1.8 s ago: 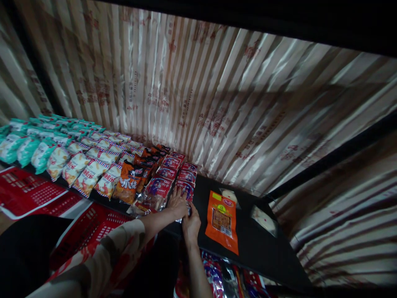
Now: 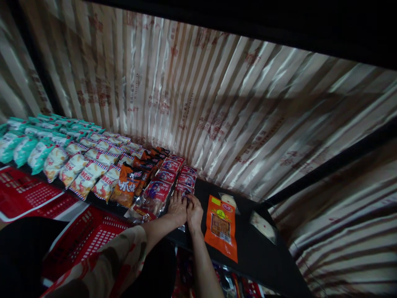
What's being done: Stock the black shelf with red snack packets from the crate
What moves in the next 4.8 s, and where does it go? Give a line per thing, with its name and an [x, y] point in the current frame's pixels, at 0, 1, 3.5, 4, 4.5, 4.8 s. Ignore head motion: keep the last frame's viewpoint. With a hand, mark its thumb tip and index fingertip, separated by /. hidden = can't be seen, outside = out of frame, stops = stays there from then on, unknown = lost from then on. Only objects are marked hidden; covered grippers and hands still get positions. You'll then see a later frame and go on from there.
red and silver snack packet: hidden hidden [118, 258] [112, 253] [104, 255] [100, 253]
left hand: [187, 208]/[186, 197] [173, 232]/[176, 226] unknown
right hand: [192, 202]/[187, 197] [179, 228]/[177, 220] [120, 251]/[122, 253] [115, 249]/[114, 249] [109, 248]/[111, 251] [104, 252]/[105, 254]

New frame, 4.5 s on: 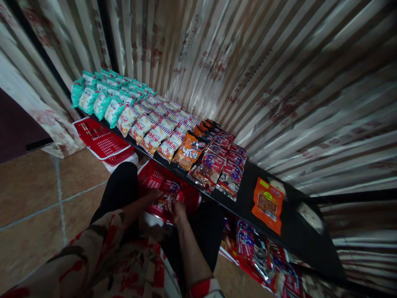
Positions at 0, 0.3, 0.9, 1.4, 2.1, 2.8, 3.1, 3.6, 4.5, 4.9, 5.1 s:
red and silver snack packet: [166, 199] [165, 198] [162, 200] [159, 202] [161, 208] [202, 217] [224, 225] [235, 220] [233, 215] [234, 210] [235, 203]
right hand: [170, 197]/[172, 199] [169, 198]/[170, 200] [170, 202]/[169, 203] [169, 203]/[171, 205] [176, 203]/[179, 201] [223, 217]/[215, 221] [243, 224]/[234, 226] [249, 224]/[240, 225] [246, 220]/[245, 212] [247, 214]/[246, 207] [248, 207]/[248, 201]

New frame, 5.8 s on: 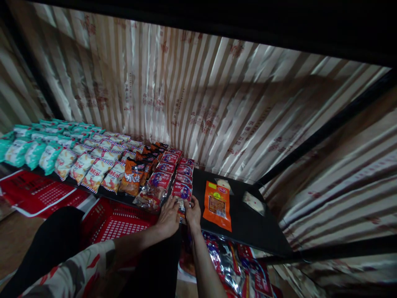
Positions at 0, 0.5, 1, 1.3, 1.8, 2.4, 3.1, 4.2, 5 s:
left hand: [177, 217]/[180, 204] [180, 206]/[180, 195] [182, 203]/[181, 193] [181, 204]/[180, 193] [179, 206]/[180, 193] [179, 207]/[180, 194] [179, 207]/[180, 194] [179, 206]/[180, 196] [185, 237]/[185, 214]
right hand: [186, 199]/[190, 195] [187, 199]/[190, 194] [186, 201]/[188, 197] [186, 202]/[188, 197] [183, 192]/[181, 187] [182, 194]/[181, 189] [187, 199]/[187, 193] [184, 199]/[187, 193] [193, 199]/[192, 194]

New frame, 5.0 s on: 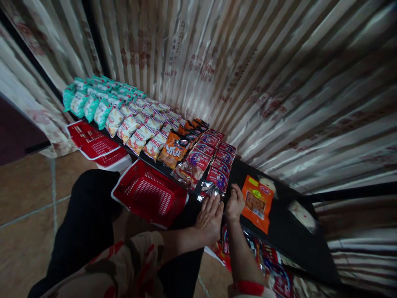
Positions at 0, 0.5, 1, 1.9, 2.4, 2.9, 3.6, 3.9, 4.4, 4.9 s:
left hand: [221, 224]/[224, 203] [205, 213]/[212, 198] [205, 216]/[215, 204] outside/[257, 291] outside outside outside outside outside [233, 278]/[233, 273]
right hand: [234, 191]/[231, 185] [227, 193]/[228, 188] [232, 204]/[231, 198] [275, 296]/[263, 279] outside outside outside outside outside [290, 294]/[277, 277]

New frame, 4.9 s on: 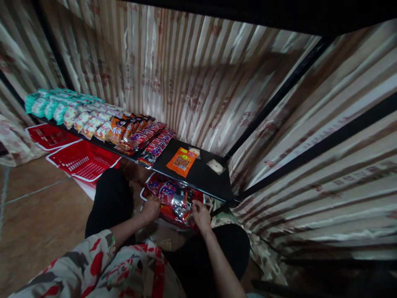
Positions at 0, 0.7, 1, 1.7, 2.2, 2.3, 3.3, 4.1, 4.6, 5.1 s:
red and silver snack packet: [174, 197] [174, 197] [174, 197] [160, 194] [159, 198] [159, 197] [160, 193] [159, 196] [155, 196] [156, 197]
left hand: [159, 207]/[161, 206] [154, 206]/[156, 208] [148, 204]/[148, 208] [141, 202]/[142, 206] [142, 203]/[143, 206] [145, 200]/[145, 203] [150, 185]/[148, 187] [150, 185]/[149, 185] [146, 185]/[145, 183] unknown
right hand: [195, 205]/[192, 201] [180, 211]/[181, 201] [176, 209]/[176, 200] [168, 201]/[168, 201] [173, 195]/[172, 197] [174, 192]/[173, 195] [174, 190]/[173, 192] unknown

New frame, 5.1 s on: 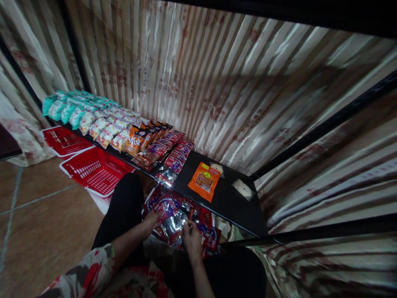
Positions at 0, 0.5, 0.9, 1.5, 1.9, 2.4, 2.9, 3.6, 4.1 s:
red and silver snack packet: [172, 219] [170, 219] [170, 220] [172, 223] [174, 221] [171, 220] [170, 217] [170, 209] [175, 197]
right hand: [187, 223]/[186, 223] [186, 221]/[182, 224] [185, 215]/[180, 224] [183, 216]/[179, 225] [186, 218]/[181, 226] [184, 215]/[179, 222] [180, 210]/[176, 215] [179, 203]/[176, 211] [184, 192]/[179, 197]

